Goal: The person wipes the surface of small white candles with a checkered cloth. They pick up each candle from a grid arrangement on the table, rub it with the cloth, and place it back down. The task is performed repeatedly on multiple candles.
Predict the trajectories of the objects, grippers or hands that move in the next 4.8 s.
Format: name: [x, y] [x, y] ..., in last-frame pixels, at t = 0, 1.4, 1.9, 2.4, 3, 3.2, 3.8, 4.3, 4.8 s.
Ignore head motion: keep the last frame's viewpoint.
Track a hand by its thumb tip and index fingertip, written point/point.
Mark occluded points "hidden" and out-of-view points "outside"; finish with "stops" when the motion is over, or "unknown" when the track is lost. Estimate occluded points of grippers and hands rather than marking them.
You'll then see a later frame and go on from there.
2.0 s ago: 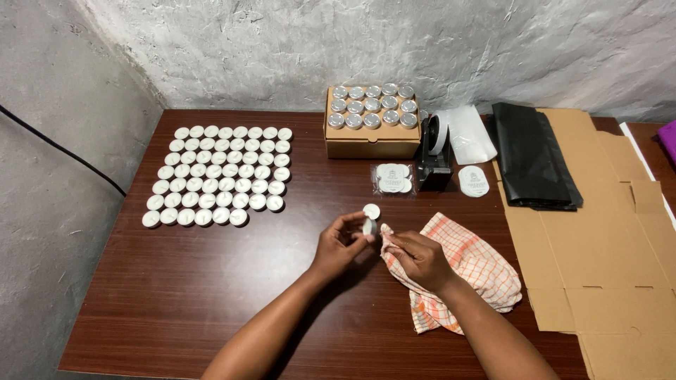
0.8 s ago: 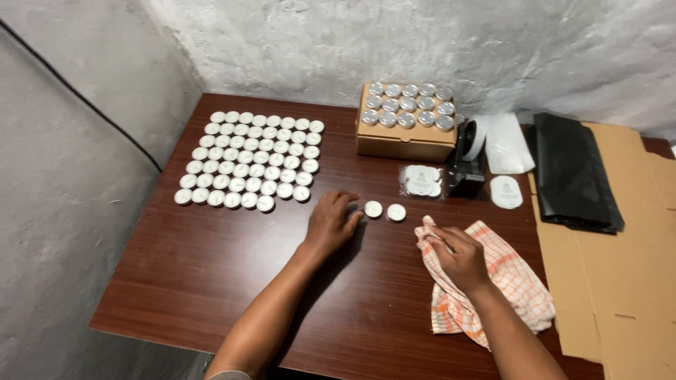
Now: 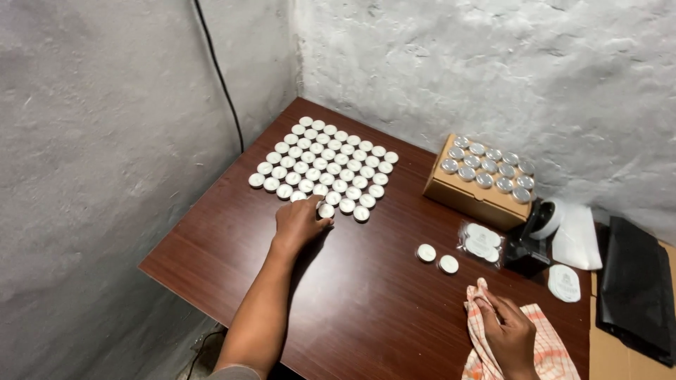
white tealight candle: [326, 211] [358, 218] [403, 252] [425, 274] [438, 299] [442, 302] [441, 305] [442, 306] [445, 298]
orange and white checkered cloth: [518, 340] [527, 356] [534, 363] [535, 366] [529, 362] [524, 360] [527, 357] [521, 356] [519, 358]
left hand: [331, 221]/[320, 201] [359, 227]/[359, 206] [400, 263]/[405, 243] [422, 284]/[427, 264] [433, 308]/[439, 286] [438, 312]/[442, 291] [440, 313]/[446, 294] [437, 315]/[442, 298] [440, 308]/[448, 286]
right hand: [479, 302]/[481, 292] [477, 302]/[478, 291] [477, 306]/[479, 289] [471, 304]/[471, 291] [457, 312]/[456, 302] [450, 315]/[448, 305] stops

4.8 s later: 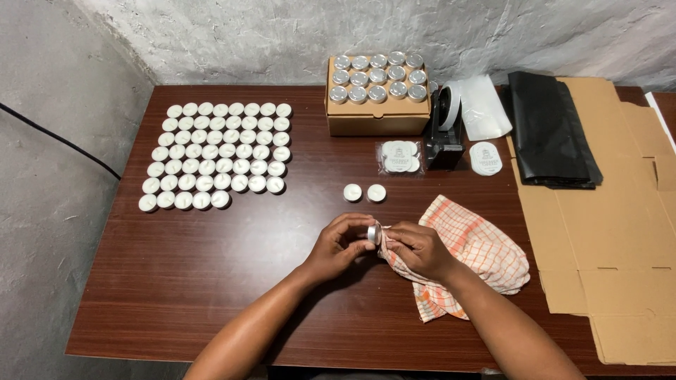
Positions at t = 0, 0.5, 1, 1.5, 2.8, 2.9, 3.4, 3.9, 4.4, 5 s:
right hand: [384, 243]/[379, 235] [384, 246]/[382, 238] [382, 252]/[374, 243] [384, 243]/[379, 231] [383, 252]/[374, 241] [382, 250]/[373, 238] [386, 241]/[379, 227] [383, 247]/[380, 239] [383, 257]/[377, 248] [389, 239]/[381, 231]

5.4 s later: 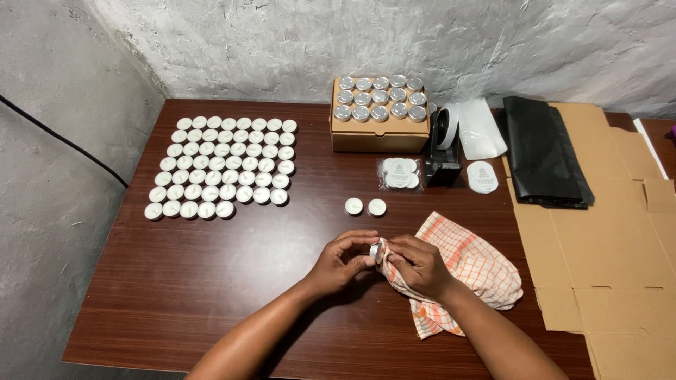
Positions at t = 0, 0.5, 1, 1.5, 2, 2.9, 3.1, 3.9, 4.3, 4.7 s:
right hand: [388, 254]/[381, 244] [382, 263]/[383, 257] [385, 267]/[379, 258] [390, 254]/[382, 244] [388, 257]/[382, 245] [386, 267]/[379, 259] [387, 263]/[380, 256] [387, 261]/[380, 246] stops

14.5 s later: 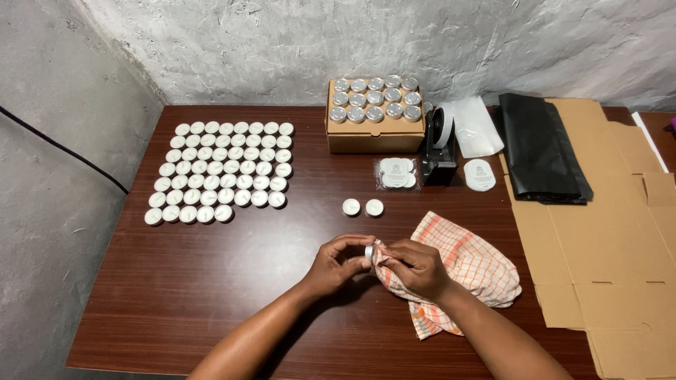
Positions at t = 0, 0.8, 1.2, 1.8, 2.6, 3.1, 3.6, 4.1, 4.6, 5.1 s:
white tealight candle: [370, 253] [374, 256] [362, 239] [326, 207] stops
white tealight candle: [223, 213] [223, 213] [223, 213] [223, 213] [223, 213] [222, 212] [221, 213] [225, 215] [271, 208] [333, 229]
orange and white checkered cloth: [451, 270] [448, 269] [450, 270] [454, 272] [451, 273] [442, 256] [429, 255] [429, 254] [449, 261] [456, 273]
left hand: [371, 263]/[372, 241] [376, 267]/[377, 246] [364, 251]/[358, 224] [330, 216]/[323, 191] [312, 212]/[303, 191] [238, 208]/[217, 199] [233, 214]/[214, 215] [238, 215]/[217, 216] [283, 214]/[270, 199] [338, 238]/[331, 217]
right hand: [382, 258]/[379, 250] [380, 266]/[374, 261] [387, 251]/[382, 243] [391, 247]/[387, 237] [389, 251]/[387, 242] [393, 250]/[387, 239] [388, 251]/[384, 245] [388, 251]/[385, 243] [395, 248]/[390, 238] [395, 249]/[391, 236]

